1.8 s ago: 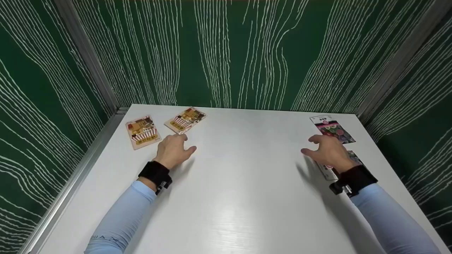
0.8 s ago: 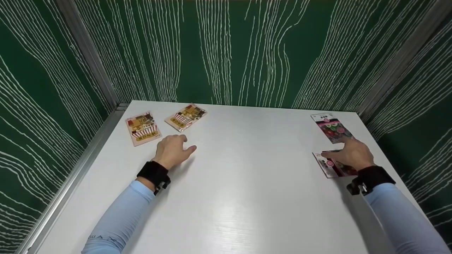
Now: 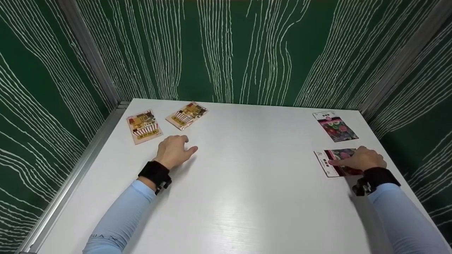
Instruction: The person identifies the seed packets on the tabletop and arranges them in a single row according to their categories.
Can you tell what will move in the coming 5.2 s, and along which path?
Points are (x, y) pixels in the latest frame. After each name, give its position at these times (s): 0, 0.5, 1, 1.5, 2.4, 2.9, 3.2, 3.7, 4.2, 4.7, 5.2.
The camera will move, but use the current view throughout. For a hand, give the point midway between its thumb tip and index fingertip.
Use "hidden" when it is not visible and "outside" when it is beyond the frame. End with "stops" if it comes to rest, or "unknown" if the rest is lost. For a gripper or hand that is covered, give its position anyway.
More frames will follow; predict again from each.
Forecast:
purple and pink flower seed packet: (340, 162) (341, 161) (341, 161) (341, 156) (329, 146) (319, 146) (308, 145) (285, 145) (270, 146) (259, 147) (255, 141)
left hand: (201, 144) (203, 144) (202, 145) (206, 144) (213, 143) (224, 144) (228, 143) (242, 139) (256, 133) (263, 136) (255, 134)
right hand: (355, 157) (360, 158) (365, 152) (364, 146) (348, 137) (337, 134) (326, 131) (304, 137) (287, 137) (275, 137) (270, 130)

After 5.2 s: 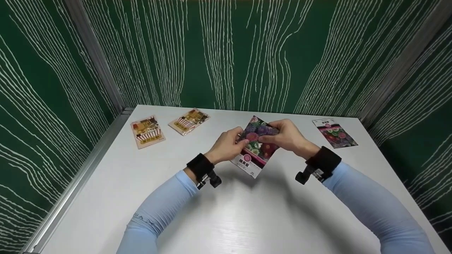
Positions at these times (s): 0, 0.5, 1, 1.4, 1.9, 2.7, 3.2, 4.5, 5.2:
purple and pink flower seed packet: (254, 147) (246, 146) (225, 143) (207, 143) (180, 152) (164, 162) (162, 165) (177, 169) (178, 170)
left hand: (255, 140) (245, 139) (225, 138) (207, 134) (180, 143) (164, 155) (164, 160) (178, 163) (179, 161)
right hand: (269, 136) (267, 139) (269, 141) (272, 141) (273, 141) (278, 140) (283, 140) (289, 141) (307, 132)

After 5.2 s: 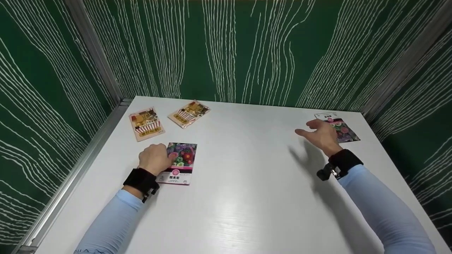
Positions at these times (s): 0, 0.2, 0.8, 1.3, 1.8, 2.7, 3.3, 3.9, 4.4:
purple and pink flower seed packet: (338, 128) (338, 128) (338, 128) (338, 128) (336, 128) (327, 134) (332, 136) (328, 133) (326, 130)
left hand: (179, 155) (178, 155) (179, 154) (181, 151) (178, 151) (176, 151) (178, 150) (182, 146) (191, 144)
right hand: (310, 127) (315, 124) (333, 125) (339, 136) (333, 139) (342, 141) (350, 143) (351, 135) (346, 131)

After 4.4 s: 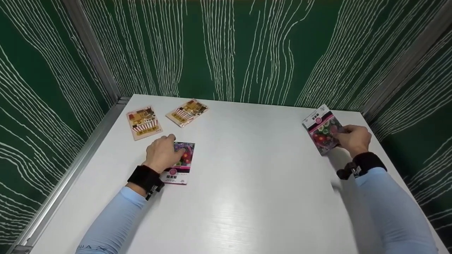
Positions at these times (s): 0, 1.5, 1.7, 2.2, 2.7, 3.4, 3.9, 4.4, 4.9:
purple and pink flower seed packet: (325, 130) (283, 126) (278, 128) (265, 134) (250, 141) (242, 146) (234, 141) (231, 135) (226, 145)
left hand: (188, 143) (201, 130) (206, 130) (225, 127) (239, 128) (246, 135) (237, 132) (229, 128) (224, 135)
right hand: (345, 131) (300, 125) (295, 126) (282, 130) (269, 135) (260, 140) (259, 137) (253, 138) (249, 141)

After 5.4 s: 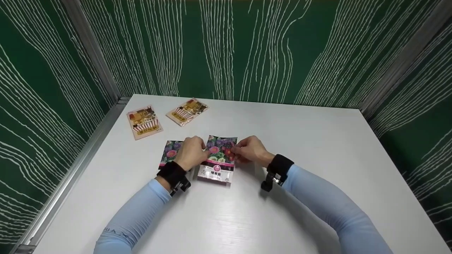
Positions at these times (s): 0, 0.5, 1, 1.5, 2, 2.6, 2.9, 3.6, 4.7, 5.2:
purple and pink flower seed packet: (219, 159) (214, 165) (211, 164) stops
left hand: (216, 150) (208, 156) (213, 155) (208, 160) (207, 160) (206, 159) (206, 153) (186, 129) (162, 115) (158, 125)
right hand: (241, 151) (236, 156) (233, 156) (233, 156) (235, 156) (239, 153) (249, 146) (258, 138) (261, 141) (261, 142)

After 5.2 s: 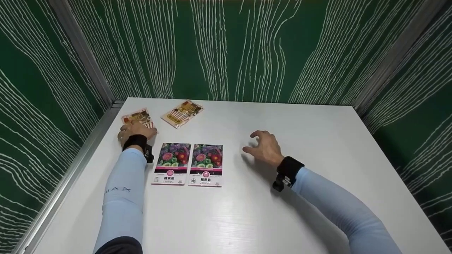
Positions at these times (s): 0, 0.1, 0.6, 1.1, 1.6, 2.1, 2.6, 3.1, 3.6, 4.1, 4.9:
orange seed packet with red stripes: (139, 125) (139, 124) (139, 124) (140, 123) (141, 118) (137, 110) (144, 106) (151, 105) (165, 99) (185, 107) (217, 134)
left hand: (153, 127) (154, 128) (151, 127) (148, 127) (144, 122) (143, 113) (149, 107) (152, 103) (166, 96) (184, 96) (220, 117)
right hand: (256, 141) (257, 141) (256, 142) (256, 144) (256, 144) (256, 145) (255, 145) (251, 144) (247, 144) (245, 141) (245, 134)

